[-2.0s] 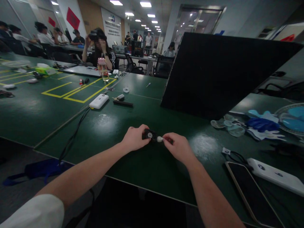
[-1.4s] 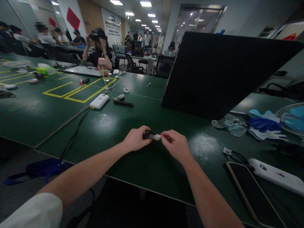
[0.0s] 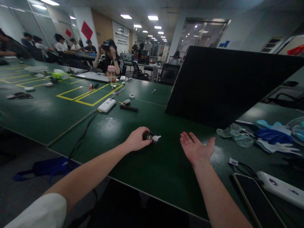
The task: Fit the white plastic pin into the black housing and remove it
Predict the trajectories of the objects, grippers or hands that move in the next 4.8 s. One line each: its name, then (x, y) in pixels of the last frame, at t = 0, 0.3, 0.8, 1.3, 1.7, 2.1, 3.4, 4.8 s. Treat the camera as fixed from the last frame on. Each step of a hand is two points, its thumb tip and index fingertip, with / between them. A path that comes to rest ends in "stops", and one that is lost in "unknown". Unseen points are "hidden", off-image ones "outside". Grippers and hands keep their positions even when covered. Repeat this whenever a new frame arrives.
black plastic housing: (148, 136) (121, 124) (107, 116) (128, 116) (172, 141) (154, 125) (153, 135) (152, 138)
white plastic pin: (156, 138) (127, 124) (114, 126) (114, 126) (114, 126) (114, 126) (160, 157) (159, 139)
small round white gear: (150, 137) (122, 124) hidden hidden hidden (165, 144) (153, 136) (155, 139)
left hand: (150, 140)/(150, 132) (122, 128)/(123, 119) (107, 119)/(108, 112) (130, 116)/(127, 112) (173, 145)/(171, 136) (154, 127)/(151, 121) (152, 139)/(152, 130) (155, 142)/(155, 134)
right hand: (214, 137)/(193, 132) (213, 136)/(192, 131) (212, 136)/(191, 131) (213, 136)/(189, 131) (221, 138)/(195, 131) (176, 138)/(174, 136) (160, 156)/(160, 152) (213, 138)/(189, 131)

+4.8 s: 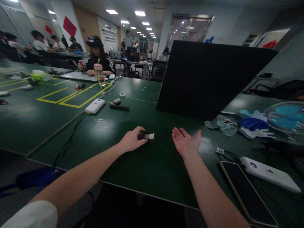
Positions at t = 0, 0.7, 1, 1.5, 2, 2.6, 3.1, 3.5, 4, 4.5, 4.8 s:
black plastic housing: (143, 136) (115, 125) (111, 121) (105, 114) (158, 132) (136, 124) (143, 131) (144, 135) (145, 138) (144, 136) (143, 135)
white plastic pin: (151, 136) (123, 125) (109, 123) (110, 123) (110, 123) (110, 123) hidden hidden hidden hidden hidden
small round white gear: (146, 136) (117, 125) (113, 126) (107, 128) (107, 128) (107, 128) (130, 133) (149, 136) (148, 136) (147, 136) (145, 135)
left hand: (146, 140)/(146, 131) (117, 129)/(117, 120) (102, 126)/(109, 119) (106, 114)/(101, 110) (158, 135)/(156, 127) (138, 125)/(135, 118) (143, 135)/(142, 125) (146, 141)/(147, 130) (148, 143)/(148, 132) (147, 140)/(147, 131) (145, 140)/(147, 131)
right hand: (200, 130)/(179, 126) (197, 128)/(178, 125) (196, 128)/(177, 125) (195, 127)/(177, 125) (200, 128)/(180, 125) (151, 145)/(150, 136) (150, 140)/(148, 140) (150, 135)/(148, 136) (151, 135)/(149, 134) (151, 136)/(149, 137) (147, 142)/(145, 136)

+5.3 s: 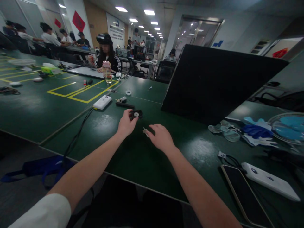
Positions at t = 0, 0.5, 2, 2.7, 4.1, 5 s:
black plastic housing: (135, 115) (148, 130) (149, 137) (149, 136) (136, 120) (148, 126)
white plastic pin: (145, 131) (159, 132) hidden (157, 137) hidden (156, 146)
small round white gear: (136, 115) (148, 130) hidden (151, 136) hidden (160, 137)
left hand: (137, 117)/(132, 110) (148, 134)/(147, 126) (154, 142)/(153, 134) (152, 140)/(151, 132) (137, 123)/(134, 117) (147, 129)/(146, 121)
right hand: (147, 131)/(148, 126) (161, 133)/(160, 130) (154, 137)/(154, 135) (196, 128)/(180, 128) (206, 131)/(186, 127) (161, 137)/(161, 137)

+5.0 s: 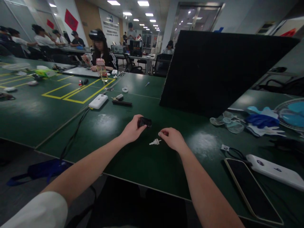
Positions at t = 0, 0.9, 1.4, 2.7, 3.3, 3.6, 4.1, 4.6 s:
black plastic housing: (145, 122) (147, 130) (145, 127) (146, 133) (147, 133) (130, 125) (127, 120) (124, 115)
white plastic pin: (155, 142) (155, 142) (152, 139) (154, 134) (155, 133) (138, 127) (108, 122) (108, 122)
small round white gear: (160, 134) (150, 131) (146, 127) (148, 133) (149, 133) (132, 126) hidden hidden
left hand: (144, 126)/(143, 117) (150, 135)/(150, 125) (145, 130)/(145, 122) (150, 137)/(149, 129) (150, 137)/(149, 128) (132, 129)/(132, 120) (99, 122)/(106, 115) (125, 116)/(121, 111)
right hand: (160, 133)/(160, 133) (154, 131)/(154, 133) (155, 143)/(150, 139) (155, 133)/(155, 133) (202, 124)/(183, 122) (204, 124)/(183, 121) (200, 123)/(180, 120) (202, 122)/(180, 120)

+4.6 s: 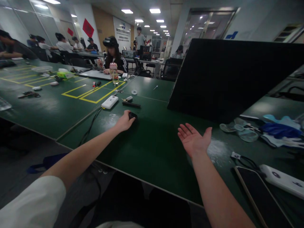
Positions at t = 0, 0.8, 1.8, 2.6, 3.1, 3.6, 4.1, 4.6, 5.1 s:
black plastic housing: (133, 117) (151, 122) (156, 130) (157, 134) (156, 135) (125, 121) (106, 113) (141, 119) (181, 139)
white plastic pin: (118, 122) (118, 122) (166, 148) (165, 136) (164, 137) (129, 121) (166, 147) stops
small round white gear: hidden (171, 138) (157, 130) (159, 136) (159, 136) hidden hidden hidden hidden
left hand: (135, 118)/(130, 112) (152, 124)/(149, 117) (156, 134)/(156, 125) (160, 139)/(159, 131) (159, 140)/(158, 131) (126, 125)/(128, 117) (107, 116)/(104, 108) (143, 121)/(139, 116) (180, 143)/(178, 135)
right hand: (212, 128)/(188, 124) (170, 138)/(170, 138) (166, 149)/(163, 146) (165, 135)/(165, 134) (216, 134)/(196, 128) (216, 131)/(196, 125) (216, 131)/(194, 125) (220, 130)/(197, 125) (198, 125)/(192, 128)

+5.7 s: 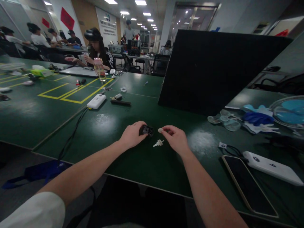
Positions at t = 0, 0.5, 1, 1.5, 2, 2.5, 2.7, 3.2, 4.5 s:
black plastic housing: (146, 130) (147, 132) (146, 131) (145, 132) (147, 133) (146, 132) (146, 131) (125, 125) (156, 128)
white plastic pin: (158, 144) (158, 144) (160, 135) (155, 132) (155, 134) (154, 132) (154, 131) (133, 125) hidden
small round white gear: (160, 130) (149, 133) (146, 131) (147, 133) (149, 133) (148, 133) (149, 132) (127, 125) hidden
left hand: (147, 134)/(147, 125) (149, 137)/(149, 128) (146, 134)/(145, 126) (150, 137)/(148, 128) (150, 137)/(150, 129) (150, 136)/(148, 128) (148, 135)/(147, 127) (128, 128)/(127, 120) (160, 133)/(157, 124)
right hand: (162, 131)/(161, 129) (158, 131)/(157, 127) (159, 136)/(158, 135) (156, 133)/(156, 130) (157, 135)/(154, 133) (196, 119)/(180, 119) (208, 123)/(185, 119) (205, 123)/(186, 120) (208, 123)/(187, 119)

